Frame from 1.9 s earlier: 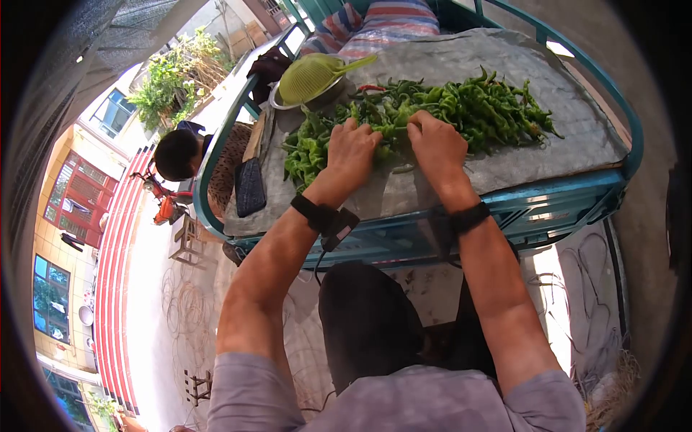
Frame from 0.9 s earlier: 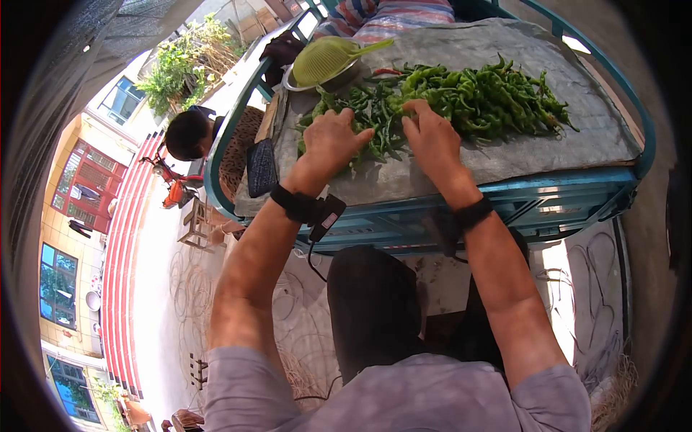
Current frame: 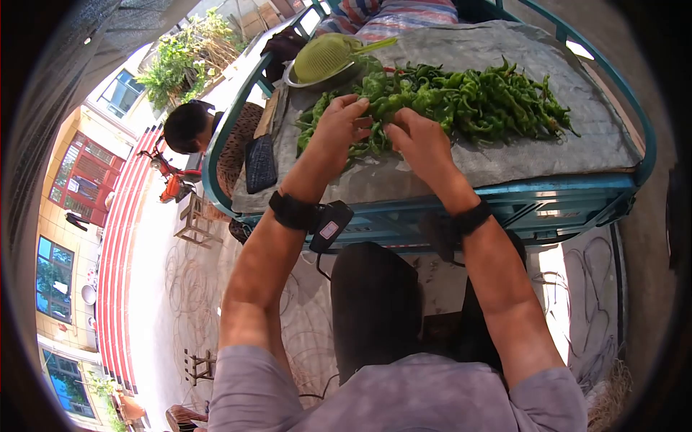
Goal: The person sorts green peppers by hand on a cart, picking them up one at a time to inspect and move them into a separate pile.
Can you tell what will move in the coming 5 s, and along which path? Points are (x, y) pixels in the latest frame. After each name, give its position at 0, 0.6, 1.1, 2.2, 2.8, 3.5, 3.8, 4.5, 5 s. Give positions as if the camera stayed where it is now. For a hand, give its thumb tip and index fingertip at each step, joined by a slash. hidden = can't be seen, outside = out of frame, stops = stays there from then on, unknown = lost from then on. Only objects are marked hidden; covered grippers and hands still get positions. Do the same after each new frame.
dark green pepper: hidden hidden hidden (403, 62) (367, 79) (330, 94) (351, 96) hidden hidden
small pointed green pepper: hidden hidden hidden hidden hidden hidden hidden (330, 111) (308, 91)
left hand: (361, 99)/(361, 98) (354, 111)/(364, 100) (356, 99)/(366, 85) (381, 104)/(370, 97) (381, 108)/(372, 97) (343, 89)/(333, 99) (364, 92)/(347, 104) (340, 121)/(315, 112) (311, 100)/(286, 91)
right hand: (386, 128)/(394, 125) (417, 108)/(424, 100) (396, 114)/(397, 120) (430, 89)/(414, 88) (409, 99)/(391, 101) (402, 123)/(408, 142) (382, 130)/(387, 125) (397, 117)/(397, 108) (396, 119)/(395, 110)

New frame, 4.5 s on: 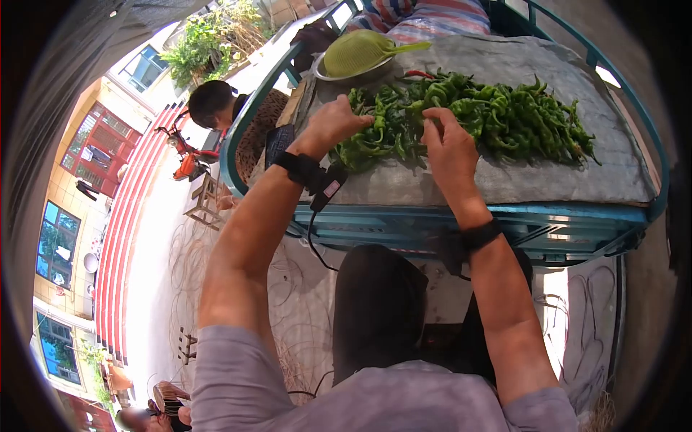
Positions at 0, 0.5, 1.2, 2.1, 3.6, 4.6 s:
small pointed green pepper: (358, 108) (339, 85) hidden hidden hidden hidden
curled green pepper: hidden hidden hidden (384, 99) (344, 95) hidden
long wrinkled green pepper: hidden hidden hidden hidden (443, 96) (428, 73)
left hand: (367, 120)/(343, 107) (340, 95)/(316, 83) (387, 87)/(364, 81) (390, 114)/(383, 118) (353, 113)/(332, 107) (339, 129)/(328, 123)
right hand: (427, 123)/(428, 115) (426, 126)/(425, 116) (415, 120)/(419, 117) (411, 114)/(411, 112) (448, 102)/(448, 93) (427, 101)/(432, 97)

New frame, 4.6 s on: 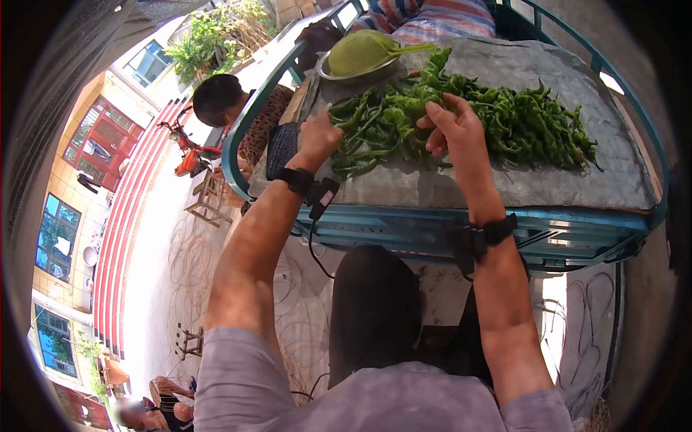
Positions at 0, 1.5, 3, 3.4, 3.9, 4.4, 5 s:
slender light green pepper: hidden hidden hidden hidden (432, 90) (382, 74) hidden
left hand: (342, 129)/(331, 122) (373, 157)/(360, 129) (338, 116)/(328, 97) (378, 117)/(381, 106) (430, 110)/(431, 91) (380, 106)/(396, 91) (390, 124)/(379, 120)
right hand: (431, 103)/(435, 99) (400, 117)/(400, 112) (396, 130)/(393, 123) (451, 102)/(445, 95) (481, 95)/(493, 90) (458, 113)/(472, 108) (466, 107)/(474, 106)

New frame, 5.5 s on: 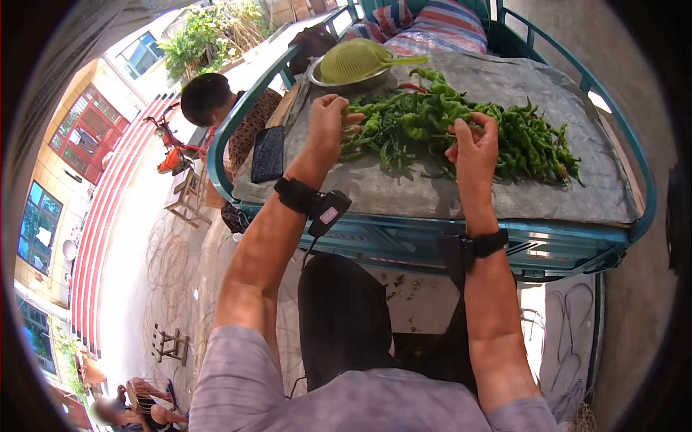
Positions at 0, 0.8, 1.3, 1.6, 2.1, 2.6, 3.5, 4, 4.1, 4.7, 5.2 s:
long tapered green pepper: (454, 112) (387, 93) (357, 108) (355, 98) stops
small green pepper: hidden hidden hidden hidden (415, 130) (396, 87) hidden hidden hidden hidden hidden
large twisted green pepper: hidden hidden hidden hidden hidden hidden (421, 121) (417, 101) (413, 98) (316, 109) (336, 113)
left hand: (346, 99)/(339, 97) (407, 103)/(407, 107) (361, 125)/(343, 118) (395, 122)/(398, 106) (408, 126)/(405, 116) (387, 86)/(383, 84) (431, 160)/(442, 164) (418, 154)/(427, 154) (410, 151)/(422, 150) (322, 119)/(331, 113) (355, 136)/(329, 116)
right hand: (458, 120)/(466, 116) (409, 140)/(421, 116) (460, 116)/(466, 105) (461, 119)/(463, 108) (466, 123)/(468, 108) (453, 126)/(455, 116) (417, 130)/(423, 120) (434, 112)/(441, 116) (436, 114)/(442, 117) (406, 139)/(404, 130) (418, 147)/(409, 121)

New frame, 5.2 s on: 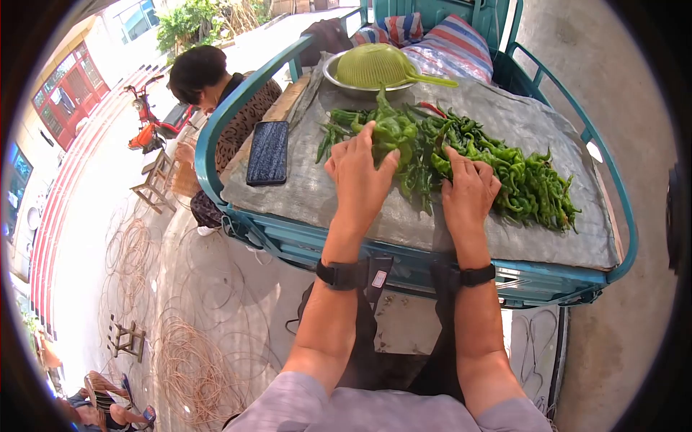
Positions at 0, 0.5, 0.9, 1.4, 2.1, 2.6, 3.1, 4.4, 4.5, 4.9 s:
hooked light green pepper: (446, 162) (461, 147) (420, 128) (441, 130) (445, 143) hidden hidden hidden hidden hidden
plump wrinkled green pepper: hidden hidden hidden (480, 159) (500, 145) (426, 122) hidden hidden hidden hidden
crinkled light green pepper: hidden hidden hidden hidden hidden hidden (447, 144) (457, 140) (452, 131) (448, 135)
broad smooth green pepper: hidden hidden hidden hidden hidden hidden hidden (480, 165) (481, 165) (509, 158)
left hand: (393, 156)/(365, 126) (392, 162)/(367, 129) (441, 158)/(429, 139) (439, 162)/(437, 137) (442, 156)/(437, 144) (440, 151)/(423, 130) (428, 163)/(432, 148) (461, 161)/(453, 127) (463, 167)/(462, 134) (468, 181)/(482, 151)
right hand: (450, 180)/(449, 152) (470, 160)/(479, 150) (439, 162)/(447, 147) (492, 167)/(501, 147) (502, 164)/(513, 155) (467, 176)/(461, 163) (464, 184)/(455, 172) (469, 183)/(487, 176) (465, 187)/(483, 180) (515, 176)/(517, 164)

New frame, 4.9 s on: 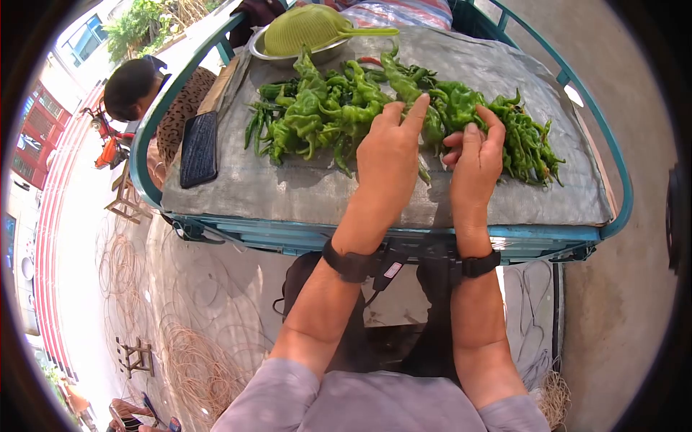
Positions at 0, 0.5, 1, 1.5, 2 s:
broad smooth green pepper: (462, 105) (425, 89) (410, 95) hidden hidden
stubby light green pepper: hidden hidden hidden (439, 119) (388, 83)
left hand: (410, 139)/(423, 101) (430, 121)/(408, 102) (411, 120)/(392, 85) (434, 126)/(408, 84) (234, 148)/(191, 133)
right hand: (472, 126)/(474, 111) (446, 129)/(444, 101) (443, 136)/(452, 136) (432, 138)/(437, 149) (408, 113)/(414, 121)

